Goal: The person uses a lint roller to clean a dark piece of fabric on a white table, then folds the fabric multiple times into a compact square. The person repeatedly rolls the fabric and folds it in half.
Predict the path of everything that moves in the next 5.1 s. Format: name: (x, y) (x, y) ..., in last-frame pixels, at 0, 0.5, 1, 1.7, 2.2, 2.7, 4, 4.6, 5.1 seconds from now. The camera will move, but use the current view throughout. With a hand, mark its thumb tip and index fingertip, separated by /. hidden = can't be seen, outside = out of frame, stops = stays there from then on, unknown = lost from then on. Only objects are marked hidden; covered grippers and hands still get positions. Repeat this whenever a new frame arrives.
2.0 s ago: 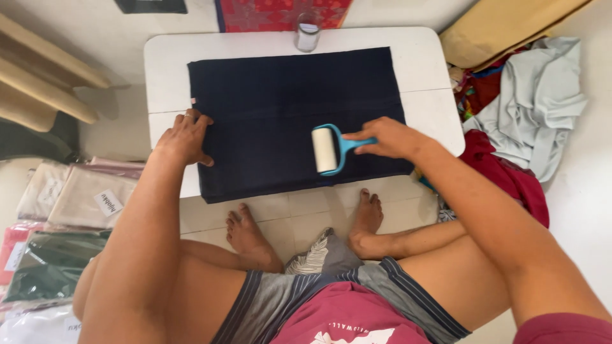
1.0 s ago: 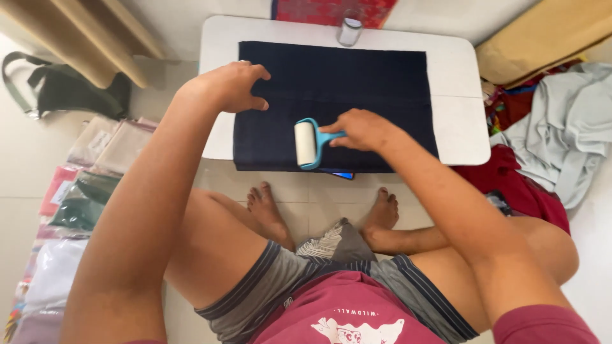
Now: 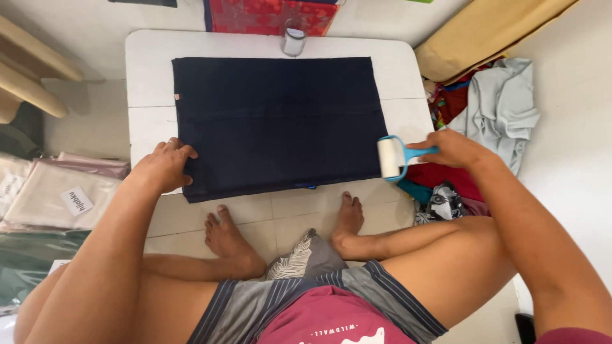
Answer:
blue lint roller: (397, 157) (316, 168) (202, 189) (407, 155) outside outside stops
dark navy fabric: (280, 124) (280, 124) (280, 124) (280, 124) (280, 124) (280, 124) (293, 114) (298, 115) (296, 123)
left hand: (187, 182)/(190, 158) (184, 162)/(194, 150) (180, 161)/(189, 151) (190, 163)/(189, 153) (206, 171)/(212, 152) (233, 198)/(234, 166) (208, 169)/(214, 163) (222, 171)/(216, 158) (205, 191)/(206, 178)
right hand: (421, 160)/(409, 147) (339, 170)/(326, 160) (229, 192)/(212, 178) (427, 161)/(419, 148) (485, 12)/outside outside (397, 146)/(393, 140) (391, 135)/(387, 136) (402, 166)/(396, 161)

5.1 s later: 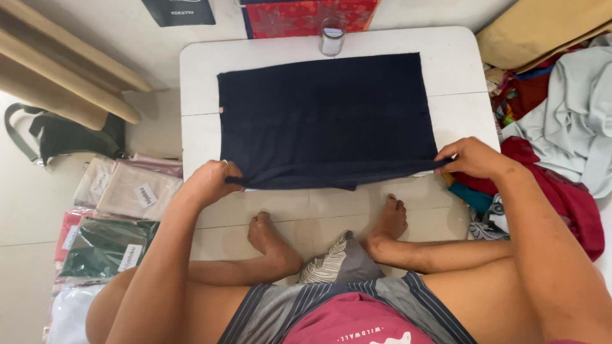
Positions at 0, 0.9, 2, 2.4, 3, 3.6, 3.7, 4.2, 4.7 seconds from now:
blue lint roller: outside outside outside outside outside outside outside (375, 106) (425, 97)
dark navy fabric: (327, 122) (322, 132) (312, 131) stops
left hand: (234, 191)/(236, 179) (224, 121)/(227, 118) (257, 124)/(253, 99) (283, 152)/(270, 119) (267, 146)/(257, 114) (249, 130)/(246, 109) (246, 136)/(246, 117) (243, 151)/(244, 128) (245, 152)/(245, 131)
right hand: (445, 172)/(439, 165) (422, 106)/(419, 98) (367, 117)/(381, 87) (367, 121)/(378, 88) (444, 27)/outside outside outside (405, 105)/(391, 94) (452, 90)/(437, 84)

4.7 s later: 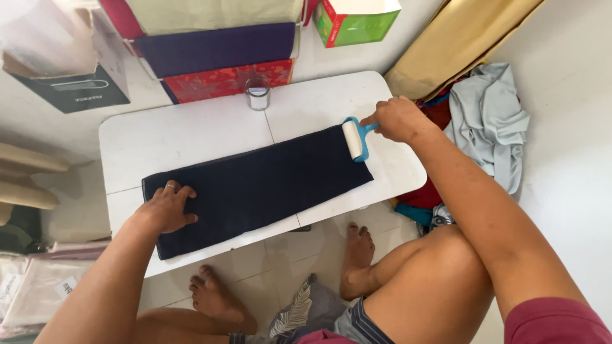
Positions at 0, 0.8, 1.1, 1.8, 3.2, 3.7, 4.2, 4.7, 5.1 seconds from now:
blue lint roller: (358, 138) (346, 162) (335, 141) (311, 150) (182, 223) (181, 227) (230, 188) (215, 181) (154, 207)
left hand: (192, 218)/(189, 196) (192, 218)/(190, 195) (194, 218)/(191, 195) (182, 229)/(190, 195) (148, 213)/(158, 199) (145, 198)/(152, 184) (141, 198)/(150, 181) (141, 195)/(146, 184) (136, 196)/(141, 184)
right hand: (378, 130)/(365, 126) (361, 151)/(362, 148) (354, 139)/(352, 132) (332, 156)/(323, 143) (214, 217)/(192, 214) (205, 220)/(188, 219) (258, 178)/(239, 176) (243, 175)/(225, 172) (184, 194)/(161, 191)

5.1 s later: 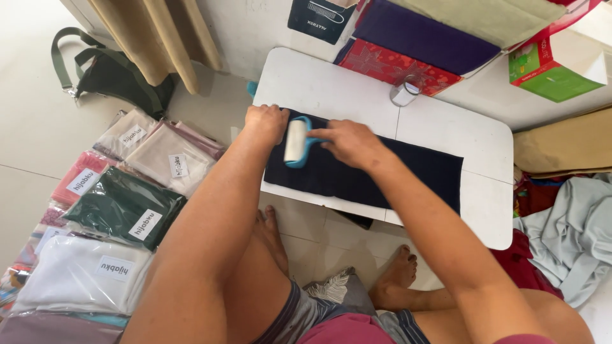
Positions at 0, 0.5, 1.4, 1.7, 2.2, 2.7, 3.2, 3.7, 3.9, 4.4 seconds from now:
blue lint roller: (299, 141) (320, 127) (316, 136) (329, 139) (464, 185) (451, 185) (452, 181) (457, 172) (450, 212) (451, 204)
left hand: (271, 126)/(278, 119) (274, 126)/(282, 115) (274, 126)/(285, 115) (276, 148)/(292, 138) (282, 162)/(289, 144) (291, 162)/(299, 146) stops
right hand: (327, 145)/(310, 132) (346, 134)/(333, 123) (341, 141)/(327, 130) (356, 150)/(341, 137) (494, 194)/(476, 183) (468, 195)/(467, 187) (471, 188)/(470, 182) (469, 187)/(468, 177) (467, 210)/(463, 207) (471, 208)/(467, 204)

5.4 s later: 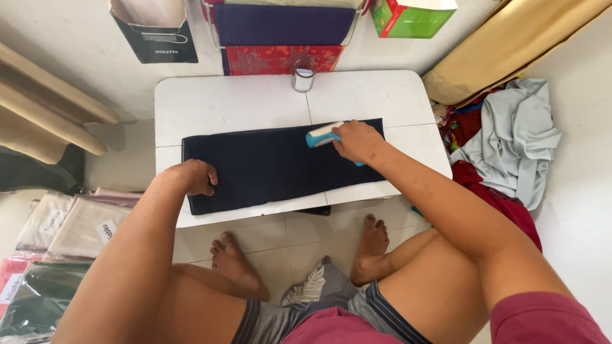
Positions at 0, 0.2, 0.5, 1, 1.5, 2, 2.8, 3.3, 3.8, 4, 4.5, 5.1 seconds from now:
blue lint roller: (326, 135) (335, 169) (293, 174) (365, 160) (358, 160) (226, 186) (203, 148) (238, 149) (367, 136) (397, 136) outside (435, 13)
left hand: (208, 194)/(213, 184) (207, 194)/(212, 186) (206, 205)/(210, 196) (201, 211)/(209, 203) (198, 185)/(198, 181) (187, 162)/(199, 153) (165, 154)/(174, 141) (185, 168)/(202, 154) (203, 175)/(203, 159) (203, 171)/(202, 157) (216, 153)/(222, 133) (233, 164)/(237, 136)
right hand: (338, 142)/(336, 134) (351, 166)/(349, 159) (321, 178)/(306, 170) (394, 161)/(375, 154) (384, 160)/(366, 153) (249, 188)/(232, 184) (225, 143)/(209, 142) (266, 151)/(249, 144) (394, 136)/(377, 132) (419, 135)/(406, 130) (479, 0)/outside (403, 41)/(432, 3)

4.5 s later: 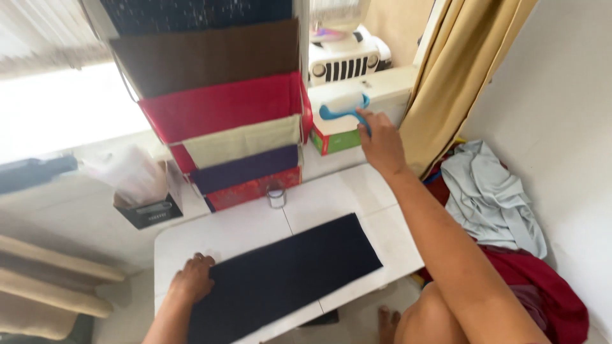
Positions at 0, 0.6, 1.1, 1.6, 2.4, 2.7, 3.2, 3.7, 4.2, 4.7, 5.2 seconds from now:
blue lint roller: (346, 107) (347, 132) (347, 132) (347, 132) (347, 132) (347, 132) (347, 132) (347, 132) (347, 132) (339, 135) (298, 152)
dark navy fabric: (282, 279) (282, 279) (282, 279) (282, 279) (284, 243) (281, 233) (283, 275) stops
left hand: (206, 284)/(210, 263) (224, 290)/(225, 262) (260, 290)/(243, 272) (209, 278)/(214, 251) (188, 262)/(187, 251) (188, 280)/(193, 272) (235, 302)/(223, 280) (248, 312)/(223, 276) (245, 319)/(224, 272) (233, 279)/(229, 246) (215, 311)/(210, 290)
right hand: (362, 126)/(359, 110) (318, 165)/(329, 138) (333, 248)/(335, 232) (350, 228)/(339, 209) (364, 202)/(360, 189) (373, 212)/(365, 205) (348, 252)/(335, 231) (347, 263)/(331, 231) (358, 267)/(342, 228) (344, 143)/(356, 114) (327, 172)/(323, 150)

